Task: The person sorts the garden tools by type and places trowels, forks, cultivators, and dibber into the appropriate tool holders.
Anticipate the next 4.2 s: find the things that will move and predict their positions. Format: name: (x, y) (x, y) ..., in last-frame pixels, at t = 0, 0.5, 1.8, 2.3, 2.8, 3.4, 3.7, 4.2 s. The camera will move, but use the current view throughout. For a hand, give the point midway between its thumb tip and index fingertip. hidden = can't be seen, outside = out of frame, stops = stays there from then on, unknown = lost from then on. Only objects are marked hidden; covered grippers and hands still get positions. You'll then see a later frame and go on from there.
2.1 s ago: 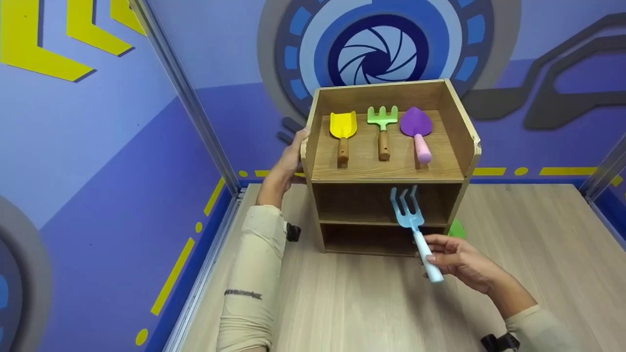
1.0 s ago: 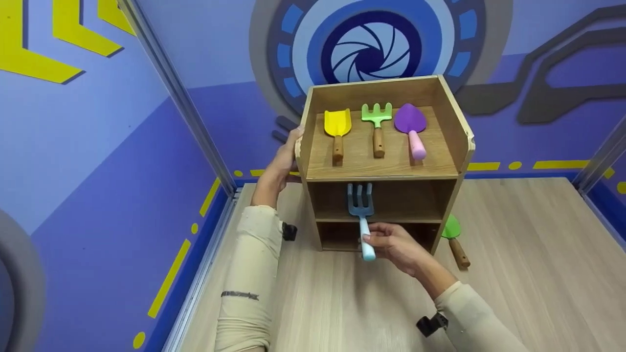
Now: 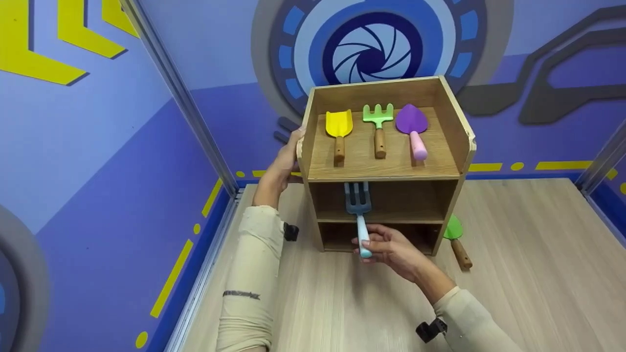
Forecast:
light blue garden fork: (360, 218) (359, 217) (353, 206) (354, 202) (352, 197) (353, 194) stops
right hand: (364, 239) (363, 242) (360, 235) (360, 230) (361, 222) (362, 218) stops

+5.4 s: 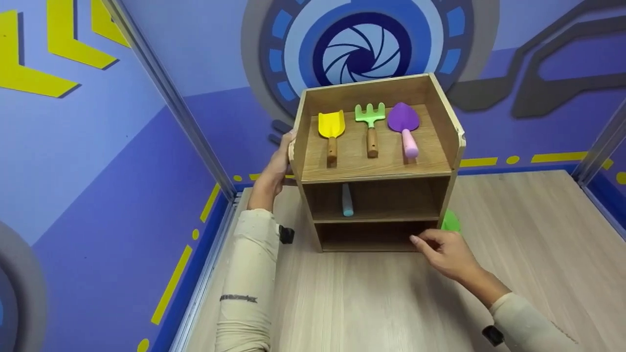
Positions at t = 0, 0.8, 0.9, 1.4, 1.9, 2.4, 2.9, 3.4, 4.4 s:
green trowel with wooden handle: (452, 226) (452, 226) (452, 226) (452, 226) (449, 236) (448, 236) (446, 236) (445, 240) (452, 241)
right hand: (416, 246) (471, 241) (472, 241) (469, 245) (460, 252) (458, 253) (454, 253) (451, 257) (455, 260)

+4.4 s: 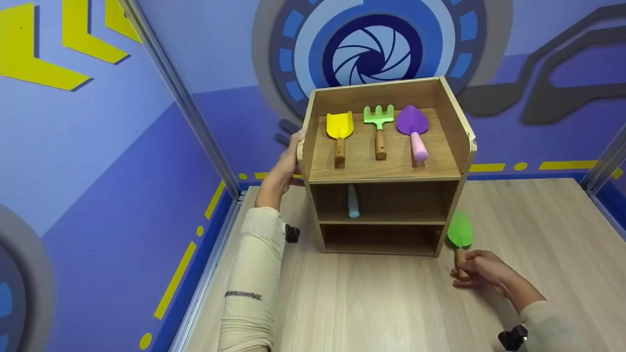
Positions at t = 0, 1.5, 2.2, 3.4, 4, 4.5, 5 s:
green trowel with wooden handle: (460, 245) (473, 232) (464, 233) (418, 229) (405, 222) (400, 216) (397, 215)
right hand: (460, 266) (470, 255) (464, 254) (423, 255) (408, 242) (404, 234) (400, 232)

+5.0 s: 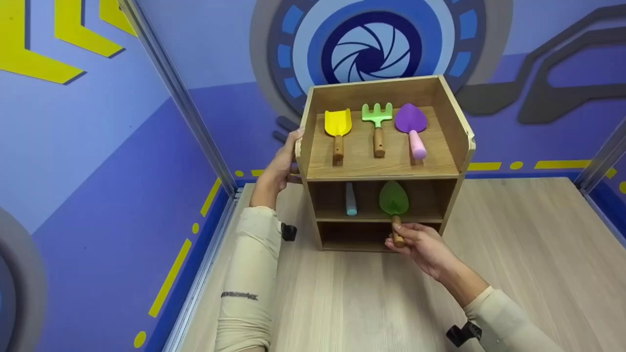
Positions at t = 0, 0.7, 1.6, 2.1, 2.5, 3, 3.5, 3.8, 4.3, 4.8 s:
green trowel with wooden handle: (395, 213) (395, 211) (396, 209) (395, 209) (394, 209) (395, 207) (393, 203) (392, 200) stops

